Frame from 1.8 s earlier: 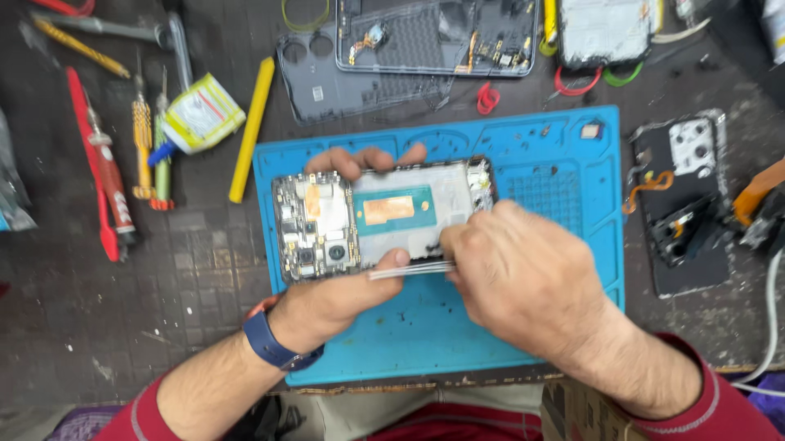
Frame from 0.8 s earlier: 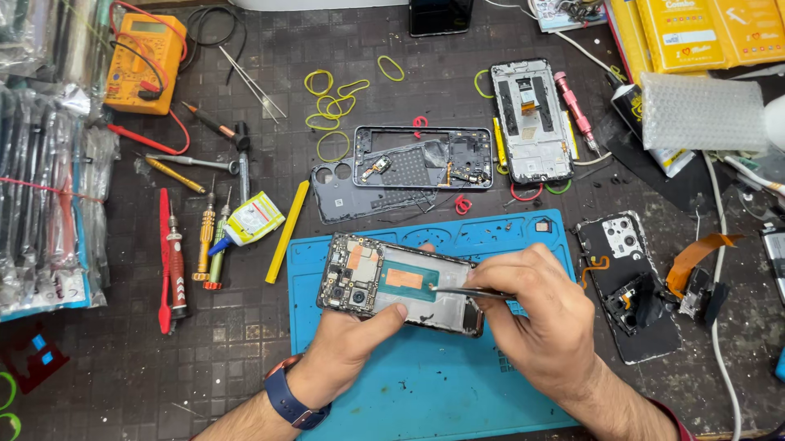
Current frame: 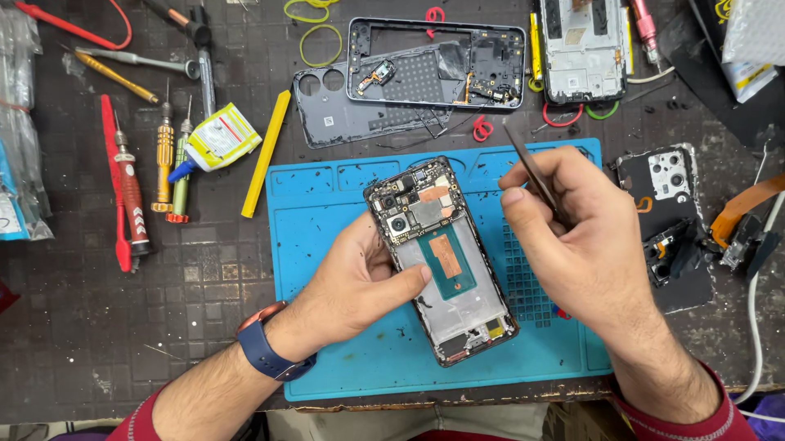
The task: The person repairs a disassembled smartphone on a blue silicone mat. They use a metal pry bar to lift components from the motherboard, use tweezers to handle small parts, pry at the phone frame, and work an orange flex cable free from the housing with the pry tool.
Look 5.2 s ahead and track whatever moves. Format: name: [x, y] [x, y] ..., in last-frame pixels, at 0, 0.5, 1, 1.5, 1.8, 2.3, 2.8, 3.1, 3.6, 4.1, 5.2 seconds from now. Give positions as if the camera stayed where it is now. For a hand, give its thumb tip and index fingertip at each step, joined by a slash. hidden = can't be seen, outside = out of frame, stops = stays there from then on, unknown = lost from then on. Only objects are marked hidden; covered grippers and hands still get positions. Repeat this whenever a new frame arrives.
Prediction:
open smartphone frame: [444, 260] [431, 266] [433, 268] [431, 276] [431, 281] [434, 266] [434, 265] [432, 264] [440, 265] [443, 282] [437, 286]
phone motherboard with cameras: [416, 202] [422, 207] [426, 211] [431, 220] [428, 222] [433, 206] [430, 202] [426, 202] [426, 199] [426, 206] [389, 236]
flat-handled metal tweezers: [540, 181] [520, 172] [480, 215] [482, 227] [471, 232] [472, 214] [475, 217] [467, 229] [472, 221] [476, 222] [488, 196]
left hand: [425, 273]/[433, 207] [407, 277]/[439, 209] [414, 276]/[445, 215] [412, 281]/[448, 228] [410, 281]/[447, 222] [413, 257]/[457, 209] [410, 254]/[446, 199] [407, 256]/[442, 198] [413, 260]/[434, 191] [411, 299]/[430, 186] [413, 317]/[426, 219]
right hand: [509, 197]/[512, 190] [493, 191]/[492, 177] [453, 252]/[450, 182] [455, 260]/[460, 197] [454, 262]/[460, 200] [454, 242]/[459, 184] [451, 237]/[448, 172] [454, 240]/[447, 172] [455, 232]/[445, 165] [455, 231]/[453, 171] [485, 210]/[472, 201]

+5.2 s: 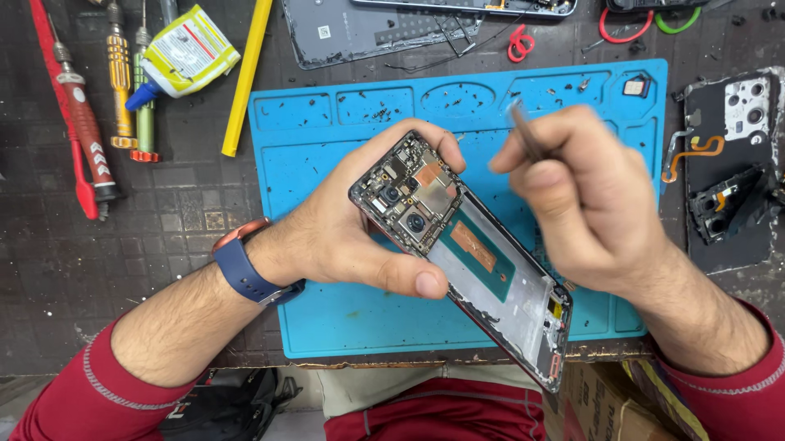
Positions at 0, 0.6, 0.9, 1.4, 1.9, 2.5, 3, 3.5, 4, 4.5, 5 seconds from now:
open smartphone frame: [466, 255] [466, 253] [465, 253] [466, 250] [457, 263] [454, 278] [450, 240] [444, 228] [450, 233] [465, 209] [448, 233]
phone motherboard with cameras: [408, 194] [407, 192] [407, 193] [409, 192] [403, 198] [412, 221] [402, 191] [401, 189] [390, 168] [420, 155] [448, 169]
flat-handled metal tweezers: [532, 145] [573, 107] [556, 129] [569, 148] [522, 207] [511, 212] [513, 315] [471, 309] [638, 157] [614, 133] [590, 125]
left hand: [438, 293]/[453, 173] [435, 292]/[448, 174] [432, 292]/[451, 177] [435, 291]/[457, 170] [429, 281]/[459, 174] [421, 321]/[473, 201] [436, 286]/[446, 165] [440, 281]/[443, 159] [418, 219]/[444, 138] [447, 203]/[457, 164] [445, 195]/[452, 146]
right hand: [529, 163]/[510, 150] [566, 132]/[543, 124] [540, 145]/[527, 132] [539, 149]/[534, 128] [477, 224]/[482, 175] [472, 248]/[448, 165] [486, 329]/[481, 299] [478, 310]/[462, 273] [581, 161]/[626, 158] [564, 124]/[586, 108] [548, 114]/[551, 95]

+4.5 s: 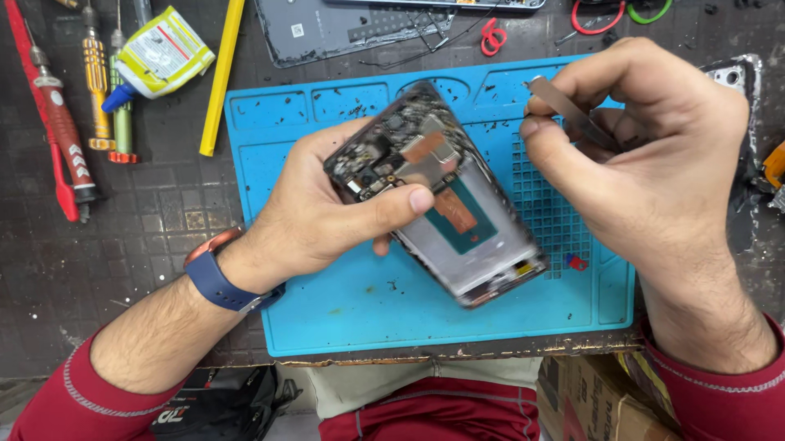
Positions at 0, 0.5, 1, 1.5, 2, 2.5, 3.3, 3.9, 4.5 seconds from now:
open smartphone frame: [442, 202] [426, 227] [429, 234] [429, 231] [430, 234] stops
phone motherboard with cameras: [395, 149] [424, 163] [430, 169] [430, 167] [433, 171] [434, 173] [437, 171] [446, 179] [468, 154]
flat-handled metal tweezers: [583, 123] [561, 115] [566, 99] [523, 143] [507, 166] [503, 169] [507, 173] [504, 169] [533, 151]
left hand: [422, 196]/[434, 158] [421, 188]/[429, 140] [432, 212]/[428, 123] [433, 217]/[422, 109] [432, 223]/[429, 120] [435, 222]/[432, 117] [439, 217]/[436, 117] [436, 227]/[430, 116] [429, 222]/[427, 123]
right hand: [535, 115]/[555, 98] [521, 106]/[522, 87] [529, 96]/[527, 66] [475, 182]/[483, 116] [461, 213]/[466, 145] [466, 210]/[468, 148] [464, 207]/[464, 142] [468, 214]/[483, 146] [486, 192]/[517, 125]

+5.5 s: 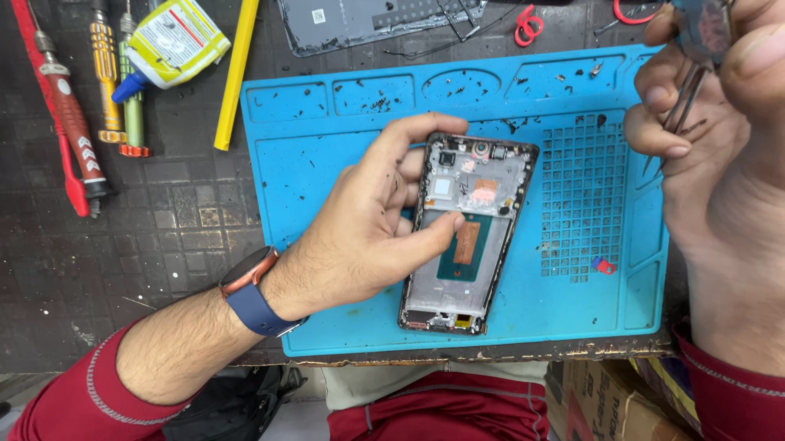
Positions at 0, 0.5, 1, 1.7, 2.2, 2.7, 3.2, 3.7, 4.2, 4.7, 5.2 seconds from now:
phone motherboard with cameras: [703, 27] [592, 66] [577, 107] [608, 74] [594, 84] [534, 124] [475, 173] [475, 176] [471, 172] stops
flat-handled metal tweezers: [684, 100] [634, 91] [602, 151] [616, 156] [631, 129] [644, 98] [543, 172] [534, 170] [526, 171] [516, 168] [523, 174]
left hand: [455, 221]/[464, 126] [456, 229]/[466, 139] [456, 229]/[467, 139] [460, 229]/[468, 142] [459, 228]/[467, 140] [459, 235]/[464, 141] [458, 228]/[457, 131] stops
right hand: [756, 76]/[702, 64] [672, 88]/[613, 69] [691, 90]/[555, 113] [717, 49]/[589, 94] [704, 91]/[601, 88] [557, 183]/[617, 110] [496, 205]/[520, 149] [500, 214]/[510, 151] [498, 208]/[501, 146] [501, 208]/[497, 149] [501, 209]/[497, 151]

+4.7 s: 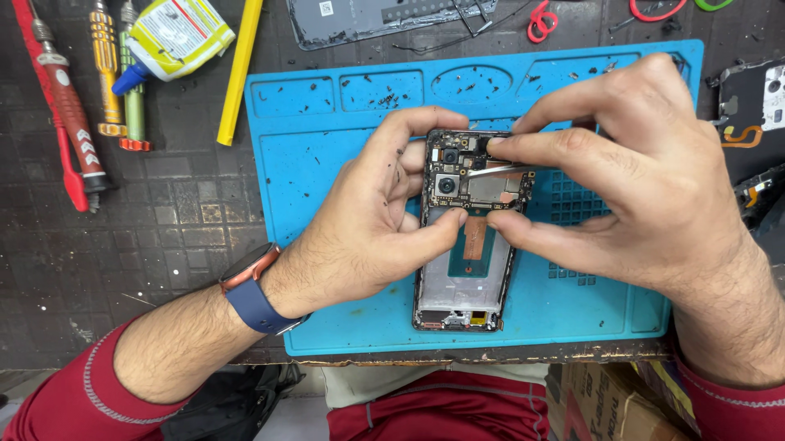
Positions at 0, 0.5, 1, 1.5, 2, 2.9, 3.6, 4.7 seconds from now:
open smartphone frame: [469, 233] [470, 235] [470, 236] [473, 235] [474, 238] [476, 239] [477, 225] [465, 210]
phone motherboard with cameras: [478, 172] [478, 173] [478, 171] [481, 174] [481, 175] [483, 176] [489, 158] [477, 138]
flat-handled metal tweezers: [527, 168] [534, 174] [532, 170] [597, 158] [575, 148] [561, 139] hidden outside
thin orange flex cable: [740, 141] [740, 141] [740, 141] [740, 141] [740, 141] [740, 141] hidden [728, 129]
left hand: [460, 217]/[464, 124] [462, 217]/[466, 124] [462, 219]/[466, 122] [460, 219]/[466, 129] [461, 221]/[468, 127] [463, 219]/[469, 126] [459, 215]/[472, 148] [449, 205]/[460, 116]
right hand: [509, 209]/[508, 148] [509, 210]/[508, 150] [503, 212]/[505, 146] [527, 199]/[562, 89] [543, 167]/[536, 141] [528, 166]/[518, 151] [625, 113]/[616, 98] [752, 108]/[777, 122]

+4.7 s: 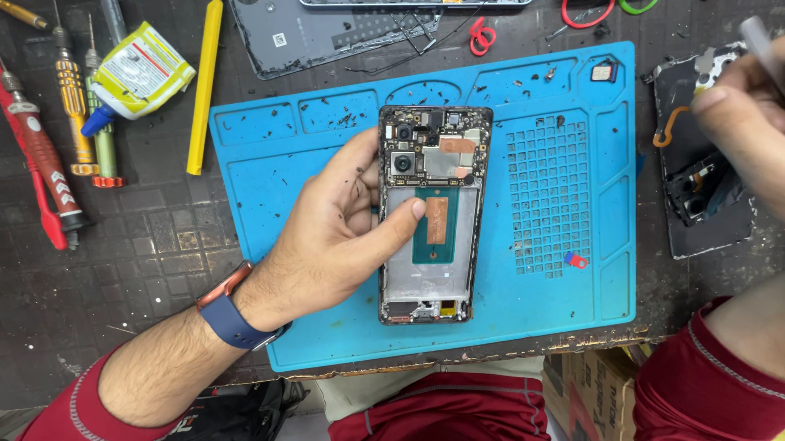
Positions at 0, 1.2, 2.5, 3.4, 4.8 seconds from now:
open smartphone frame: [432, 216] [443, 228] [431, 231] [423, 216] [408, 219]
phone motherboard with cameras: [435, 147] [444, 167] [421, 164] [391, 155] [368, 165]
flat-handled metal tweezers: [768, 59] hidden [543, 271] [499, 228] hidden
thin orange flex cable: [677, 116] [741, 109] stops
left hand: [415, 211]/[418, 127] [432, 222]/[427, 145] [426, 207]/[419, 161] [403, 182]/[391, 155] [399, 192]/[397, 157]
right hand: [696, 95]/[722, 106] [692, 95]/[701, 90] [496, 274]/[499, 256] [467, 238]/[478, 206] [408, 287]/[475, 196]

